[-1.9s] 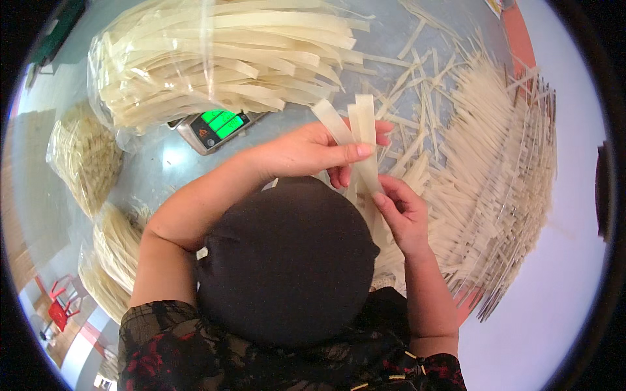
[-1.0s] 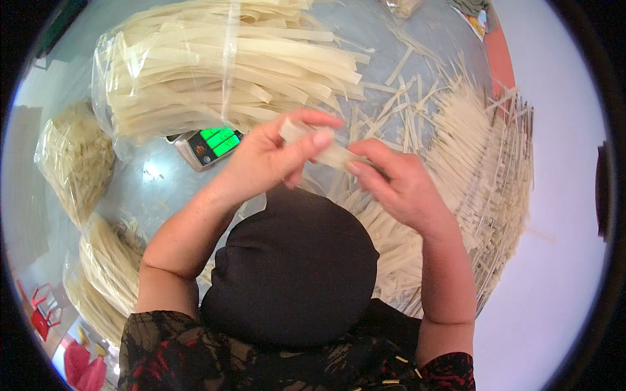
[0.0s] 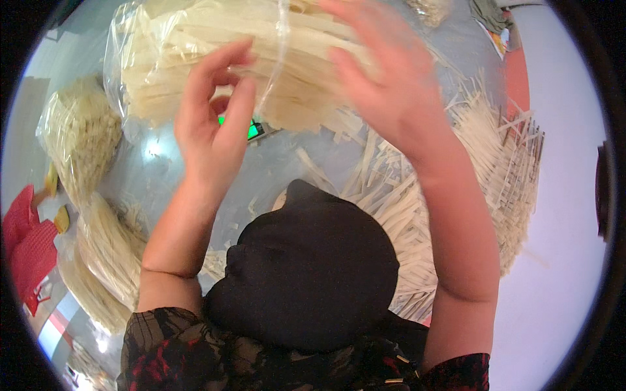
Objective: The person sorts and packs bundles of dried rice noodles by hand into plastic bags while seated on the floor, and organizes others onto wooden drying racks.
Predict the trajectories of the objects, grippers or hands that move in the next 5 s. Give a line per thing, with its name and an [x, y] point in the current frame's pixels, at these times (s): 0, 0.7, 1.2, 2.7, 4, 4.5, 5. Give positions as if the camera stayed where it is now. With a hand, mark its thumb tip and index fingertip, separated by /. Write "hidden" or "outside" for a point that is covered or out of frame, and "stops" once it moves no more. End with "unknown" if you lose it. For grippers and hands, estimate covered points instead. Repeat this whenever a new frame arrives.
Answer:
clear zip bag of wide dried noodles: [235, 61] [235, 61] [265, 79] [420, 200] [439, 280] [450, 310] [437, 336]
left hand: [256, 87]/[254, 62] [271, 197]/[282, 192] [273, 23]/outside [401, 111]/[405, 109] [441, 226]/[450, 205] [453, 231]/[454, 216] [466, 216]/[469, 198]
right hand: [347, 49]/[340, 13] [369, 291]/[346, 243] [390, 63]/[382, 54] [435, 238]/[433, 219] [465, 278]/[463, 274] [468, 298]/[468, 298] [480, 308]/[477, 310]

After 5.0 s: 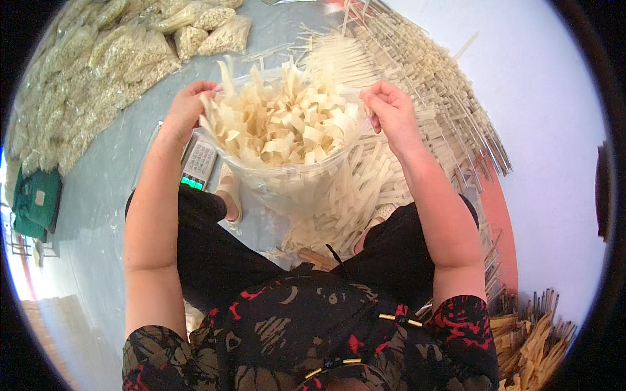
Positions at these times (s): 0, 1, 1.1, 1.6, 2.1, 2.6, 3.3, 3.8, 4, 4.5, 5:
clear zip bag of wide dried noodles: [284, 137] [290, 155] [286, 153] [295, 156] [291, 144] [290, 160] [290, 162] [297, 151] [307, 146] [317, 152] [307, 156]
left hand: [218, 97]/[223, 92] [237, 102]/[234, 86] [261, 99]/[259, 88] [230, 74]/[225, 70] [196, 92]/[198, 111] [260, 98]/[253, 119] [249, 102]/[251, 118] [250, 107]/[248, 123] [256, 105]/[251, 123] [257, 81]/[249, 64] [271, 71]/[266, 72]
right hand: [361, 99]/[362, 103] [355, 100]/[361, 99] [340, 105]/[345, 102] [367, 88]/[377, 94] [382, 89]/[387, 110] [281, 175]/[275, 122] [260, 158]/[265, 143] [251, 149]/[257, 123] [257, 143]/[258, 134] [372, 110]/[381, 113] [359, 110]/[366, 110]

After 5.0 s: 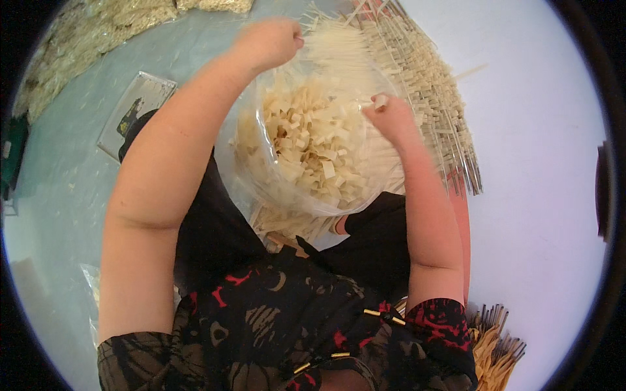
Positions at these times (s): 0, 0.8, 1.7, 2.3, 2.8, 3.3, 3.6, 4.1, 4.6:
clear zip bag of wide dried noodles: [307, 139] [308, 138] [310, 141] [300, 142] [299, 142] [285, 130] [291, 136] [302, 142] [310, 140]
left hand: [300, 41]/[291, 40] [306, 49]/[301, 48] [302, 48]/[293, 48] [301, 51]/[292, 55] [279, 40]/[273, 42] [270, 31]/[266, 33] [284, 42]/[277, 42] [297, 48]/[290, 48] [269, 51]/[258, 45]
right hand: [369, 105]/[373, 106] [368, 113]/[368, 113] [357, 101]/[359, 93] [316, 104]/[311, 81] [304, 89]/[302, 93] [296, 110]/[296, 107] [307, 99]/[307, 96] [311, 104]/[313, 106] [329, 104]/[339, 98]

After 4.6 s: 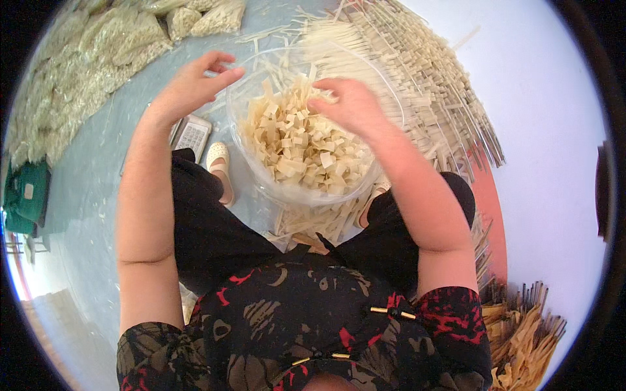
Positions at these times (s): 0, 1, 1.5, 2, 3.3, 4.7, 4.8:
clear zip bag of wide dried noodles: [305, 137] [296, 115] [320, 119] [315, 124] [300, 136] [287, 149] [286, 149]
left hand: [240, 64]/[233, 62] [257, 65]/[254, 89] [242, 85]/[221, 117] [203, 72]/[197, 82] [243, 66]/[253, 85] [168, 82]/[171, 74] [170, 82]/[172, 73]
right hand: [314, 99]/[325, 91] [317, 53]/[318, 67] [327, 197]/[332, 183] [340, 210]/[333, 199] [297, 50]/[303, 59] [395, 140]/[395, 135] [393, 139]/[392, 132]

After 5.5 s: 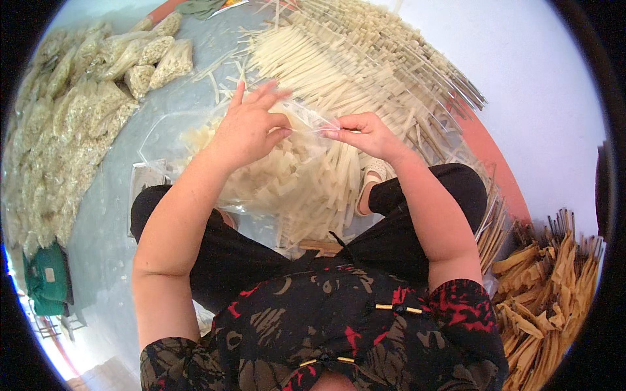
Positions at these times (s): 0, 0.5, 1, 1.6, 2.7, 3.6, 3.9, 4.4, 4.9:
clear zip bag of wide dried noodles: [259, 166] [255, 168] [258, 166] [255, 166] [244, 159] [250, 163] [256, 177] [259, 208] [251, 174]
left hand: [286, 127]/[283, 120] [284, 141]/[278, 138] [286, 136]/[284, 134] [288, 136]/[285, 132] [327, 127]/[321, 122] [268, 132]/[267, 123] [262, 138]/[259, 134] [271, 163]/[276, 156] [253, 211]/[260, 185]
right hand: [333, 133]/[326, 128] [339, 126]/[332, 126] [338, 120]/[335, 121] [324, 122]/[320, 121] [340, 122]/[337, 120] [344, 120]/[338, 116] [347, 142]/[343, 137] [327, 240]/[323, 235] [333, 225]/[330, 220]

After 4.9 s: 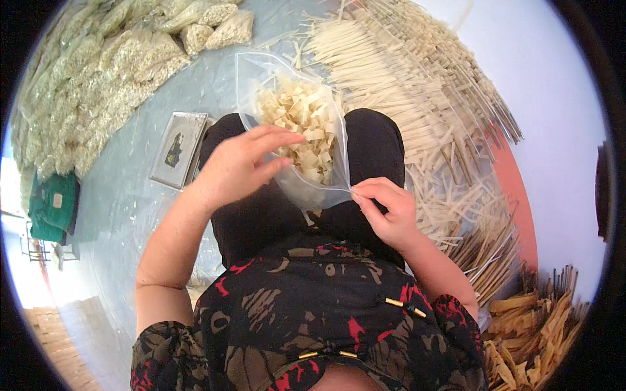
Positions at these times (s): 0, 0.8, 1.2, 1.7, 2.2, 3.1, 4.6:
clear zip bag of wide dried noodles: [295, 132] [305, 117] [306, 116] [306, 117] [312, 139] [307, 123] [305, 123]
left hand: [289, 164]/[303, 141] [345, 174]/[357, 153] [352, 181]/[359, 172] [346, 169]/[352, 162] [318, 141]/[329, 128] [330, 150]/[338, 143] [252, 64]/[263, 58]
right hand: [359, 199]/[358, 193] [371, 191]/[374, 187] [370, 187]/[374, 184] [375, 188]/[377, 184] [379, 194]/[380, 190] [350, 164]/[359, 166] [353, 167]/[360, 171]

